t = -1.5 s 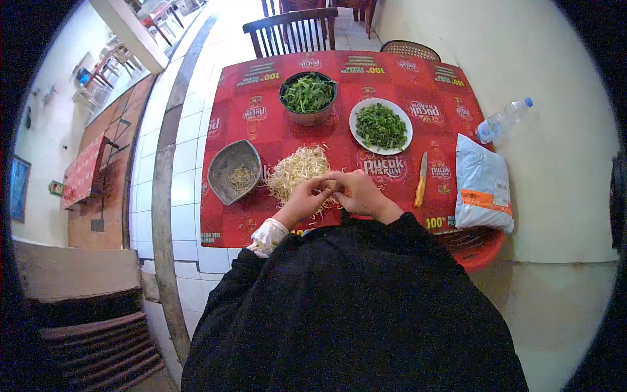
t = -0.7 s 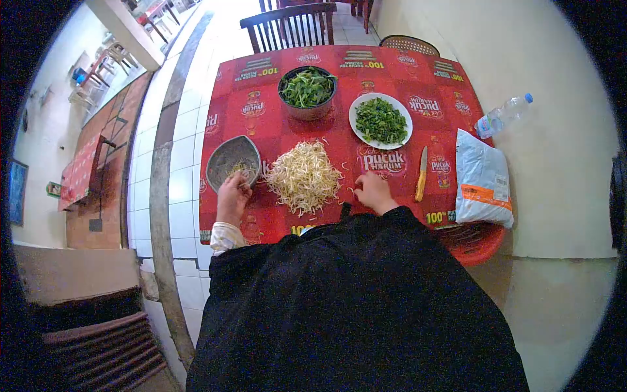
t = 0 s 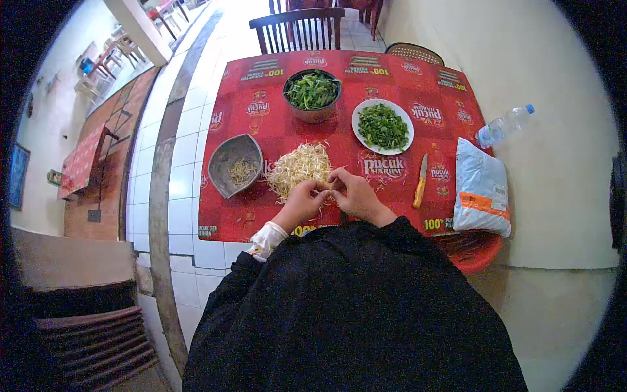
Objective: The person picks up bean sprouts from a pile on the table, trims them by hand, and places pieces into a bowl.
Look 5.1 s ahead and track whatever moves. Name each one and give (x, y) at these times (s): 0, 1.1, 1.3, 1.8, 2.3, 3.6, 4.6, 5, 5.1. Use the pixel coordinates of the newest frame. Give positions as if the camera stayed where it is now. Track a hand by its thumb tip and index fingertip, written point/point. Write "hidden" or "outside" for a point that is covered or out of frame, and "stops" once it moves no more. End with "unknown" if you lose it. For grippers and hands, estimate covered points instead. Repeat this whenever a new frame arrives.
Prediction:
pale bean sprout: hidden (344, 166) (337, 163) (343, 177) (280, 168) hidden hidden hidden hidden
pale bean sprout: hidden hidden hidden hidden hidden (333, 185) (233, 171) hidden hidden
left hand: (329, 193)/(325, 190) (227, 164)/(219, 160) (262, 163)/(258, 154) (342, 183)/(340, 179) (280, 171)/(278, 173) (333, 188)/(331, 187) (228, 164)/(229, 163) (286, 178)/(287, 172) (297, 182)/(299, 178)
right hand: (334, 191)/(334, 182) (347, 168)/(349, 168) (342, 164)/(343, 164) (346, 182)/(348, 169) (363, 163)/(362, 160) (342, 188)/(342, 184) (322, 179)/(327, 176) stops

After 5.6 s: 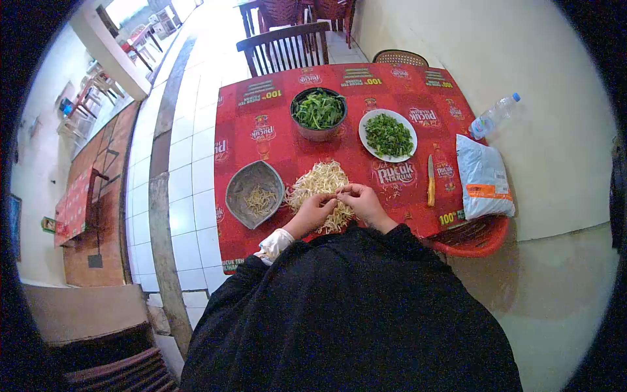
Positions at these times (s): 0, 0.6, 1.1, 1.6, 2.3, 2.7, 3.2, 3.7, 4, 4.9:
pale bean sprout: (336, 196) (334, 203) (267, 193) hidden hidden hidden hidden hidden hidden hidden
pale bean sprout: hidden hidden hidden (346, 197) (333, 196) (322, 198) (255, 199) hidden hidden hidden
left hand: (336, 202)/(336, 199) (335, 205)/(330, 204) (268, 192)/(271, 199) (271, 198)/(267, 194) (335, 200)/(331, 197) (320, 200)/(317, 199) (255, 198)/(255, 201) (275, 196)/(273, 194) (316, 197)/(313, 191) (335, 196)/(331, 191)
right hand: (341, 195)/(339, 192) (339, 200)/(339, 201) (382, 179)/(383, 176) (348, 200)/(349, 199) (344, 199)/(343, 194) (358, 190)/(356, 187) (357, 201)/(353, 198) (346, 200)/(346, 195) (345, 191)/(344, 187) (338, 194)/(339, 193)

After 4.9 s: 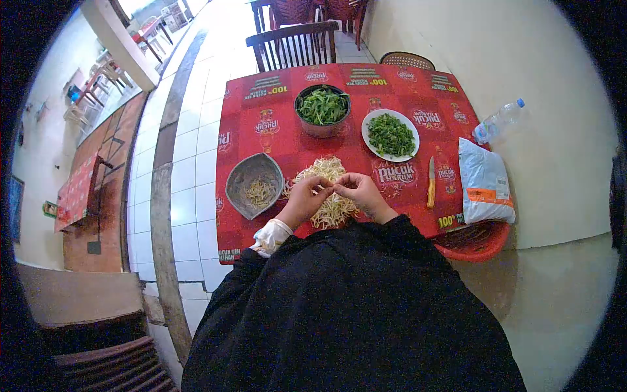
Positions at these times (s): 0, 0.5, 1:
pale bean sprout: (333, 186) (325, 188) (283, 181)
left hand: (332, 189)/(329, 184) (319, 188)/(319, 188) (280, 183)/(276, 175)
right hand: (336, 188)/(337, 186) (343, 186)/(341, 186) (345, 179)/(343, 177)

